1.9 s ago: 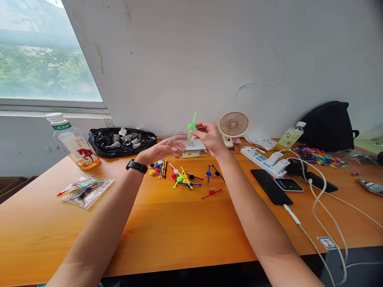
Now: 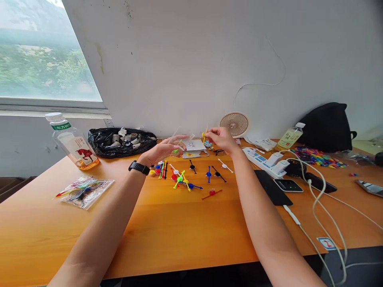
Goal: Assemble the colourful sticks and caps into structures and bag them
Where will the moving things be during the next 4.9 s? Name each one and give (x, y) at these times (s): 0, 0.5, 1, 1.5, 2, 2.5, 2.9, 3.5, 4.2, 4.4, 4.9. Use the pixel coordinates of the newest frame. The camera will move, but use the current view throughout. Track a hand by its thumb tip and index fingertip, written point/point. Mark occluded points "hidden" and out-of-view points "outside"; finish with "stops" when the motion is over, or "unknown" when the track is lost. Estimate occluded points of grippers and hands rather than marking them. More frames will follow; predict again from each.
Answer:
clear plastic bag: (181, 143) (186, 144) (180, 141) (182, 144) (184, 145) (185, 143) (184, 147) (175, 140) (187, 149) (185, 146) (179, 141)
yellow stick with cap: (204, 136) (201, 123) (181, 145) (182, 148) (185, 151) (184, 147) (185, 152) (177, 143) (189, 155) (185, 152) (180, 145)
blue stick with cap: (209, 175) (209, 175) (209, 175) (207, 163) (217, 115) (200, 122) (188, 137) (169, 144) (184, 156) (179, 153) (173, 146)
black stick with cap: (217, 174) (217, 174) (217, 174) (210, 166) (215, 123) (199, 128) (190, 141) (175, 131) (192, 143) (185, 141) (177, 135)
white stick with cap: (224, 166) (224, 166) (224, 166) (224, 166) (224, 166) (224, 166) (224, 166) (225, 164) (196, 132) (193, 143) (185, 137)
left hand: (178, 147)/(189, 137) (186, 151)/(196, 140) (179, 144)/(188, 134) (181, 147)/(190, 138) (184, 150)/(194, 142) (179, 140)/(193, 136) (181, 142)/(197, 141) (170, 130)/(189, 126) (185, 140)/(203, 142) (181, 136)/(199, 138) (172, 129)/(190, 129)
right hand: (202, 137)/(204, 142) (201, 121)/(201, 127) (204, 150)/(207, 151) (203, 160)/(206, 156) (226, 109)/(228, 111) (209, 114)/(211, 118) (195, 128)/(198, 128) (218, 168)/(226, 161) (195, 122)/(201, 127) (202, 119)/(204, 128) (211, 194)/(208, 181)

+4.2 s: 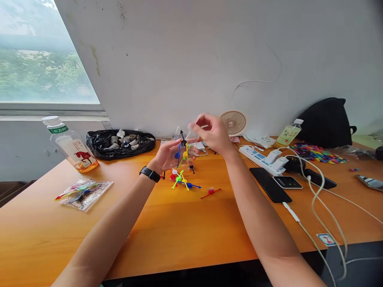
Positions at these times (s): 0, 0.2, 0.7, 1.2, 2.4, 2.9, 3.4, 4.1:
clear plastic bag: (183, 148) (181, 146) (175, 141) (172, 138) (180, 142) (181, 144) (177, 148) (183, 143)
yellow stick with cap: (186, 155) (182, 152) (177, 145) (174, 144) (180, 148) (183, 150) hidden hidden
blue stick with cap: (177, 155) (174, 153) (168, 147) (162, 145) (168, 148) (172, 149) hidden hidden
black stick with cap: (184, 143) (178, 141) (170, 136) (165, 134) (172, 137) hidden hidden hidden
white stick with cap: (190, 132) (189, 142) (181, 137) (178, 135) (188, 139) hidden hidden hidden
red stick with cap: (211, 191) (211, 191) (211, 191) (224, 195) (196, 103) (178, 125) (176, 132) (181, 135)
left hand: (181, 139)/(199, 142) (177, 136)/(195, 138) (168, 130)/(187, 129) (166, 128)/(186, 126) (171, 129)/(194, 132) (177, 134)/(193, 134) (174, 125)/(191, 133) (182, 128)/(179, 115)
right hand: (190, 121)/(197, 126) (197, 118)/(200, 127) (209, 193)/(206, 180) (215, 186)/(216, 182) (196, 109)/(205, 93) (177, 130)/(178, 133) (180, 146)/(177, 146) (190, 128)/(191, 131)

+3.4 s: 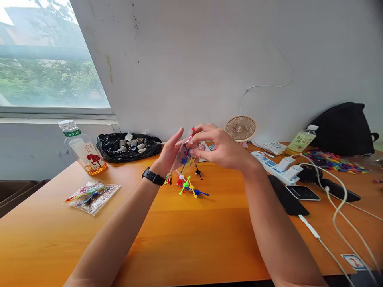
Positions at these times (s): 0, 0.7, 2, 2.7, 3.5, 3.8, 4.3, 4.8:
clear plastic bag: (188, 154) (193, 149) (206, 147) (205, 158) (192, 154) (190, 152) stops
left hand: (185, 131)/(201, 139) (193, 134)/(189, 120) (176, 127)/(176, 121) (194, 148)/(194, 127) (199, 140)/(201, 135) (193, 133)/(193, 132) (185, 130)/(184, 133) (181, 137)/(179, 131)
right hand: (192, 152)/(188, 152) (201, 134)/(201, 137) (204, 136)/(209, 141) (200, 132)/(205, 137) (189, 132)/(194, 126) (195, 136)/(196, 133) (200, 131)/(199, 135) (200, 133)/(198, 134)

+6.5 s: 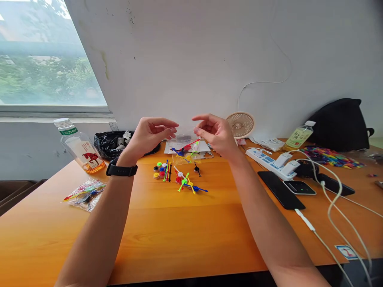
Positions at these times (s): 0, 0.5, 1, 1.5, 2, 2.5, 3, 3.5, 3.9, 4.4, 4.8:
clear plastic bag: (187, 145) (187, 146) (187, 144) (186, 144) (185, 145) (188, 152) (185, 151) (174, 164) (181, 139) stops
bunch of colourful capped sticks: (186, 182) (186, 182) (186, 182) (186, 182) (186, 182) (186, 182) (186, 182) (186, 182) (186, 182) (187, 181) (196, 183)
left hand: (179, 131)/(179, 127) (178, 131)/(178, 127) (179, 132)/(179, 122) (178, 127)/(178, 125) (185, 134)/(183, 129) (187, 136)/(185, 136) (181, 138)/(179, 137) (179, 144)/(176, 151) (178, 152)/(174, 154) (184, 181)/(184, 171) (185, 174)/(188, 169)
right hand: (194, 130)/(192, 122) (199, 127)/(196, 128) (194, 129)/(192, 124) (198, 125)/(194, 126) (188, 132)/(186, 132) (188, 135)/(191, 141) (191, 135)/(189, 138) (191, 134)/(193, 142) (193, 144)/(193, 148) (197, 174)/(198, 171) (196, 173)/(196, 172)

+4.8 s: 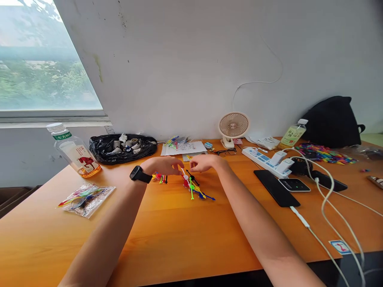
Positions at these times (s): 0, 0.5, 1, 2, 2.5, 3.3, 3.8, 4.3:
clear plastic bag: hidden hidden (190, 149) (185, 150) (191, 151) (186, 154) (182, 147) (168, 127)
left hand: (181, 176)/(185, 170) (170, 160)/(170, 155) (171, 158)/(170, 154) (175, 157)/(176, 156) (185, 146)/(181, 145) (178, 138)/(177, 137) (180, 134)/(177, 134) (165, 124)/(162, 115)
right hand: (192, 174)/(193, 173) (190, 184)/(189, 178) (190, 158)/(192, 154) (185, 157)/(185, 152) (184, 135)/(182, 128) (181, 133)/(186, 134) (178, 136)/(183, 133) (184, 130)/(188, 135)

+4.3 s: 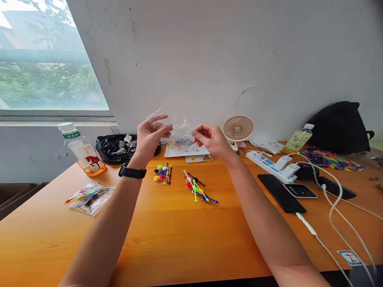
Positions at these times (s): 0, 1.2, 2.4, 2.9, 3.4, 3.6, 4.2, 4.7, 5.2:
clear plastic bag: (174, 129) (182, 126) (189, 136) (183, 132) (186, 135) (191, 143) (194, 148) (202, 154) (202, 145)
left hand: (172, 125)/(168, 117) (163, 111)/(170, 131) (173, 121)/(172, 139) (164, 119)/(166, 138) (192, 139)/(183, 120) (200, 157)/(194, 123) (195, 150)/(194, 144) (188, 135)/(188, 137) (185, 129)/(184, 131)
right hand: (191, 132)/(194, 137) (201, 119)/(200, 129) (204, 121)/(205, 133) (203, 125)/(202, 132) (199, 132)/(198, 133) (196, 135)/(196, 137) (198, 137)/(200, 140) (211, 134)/(185, 145) (221, 141)/(181, 140)

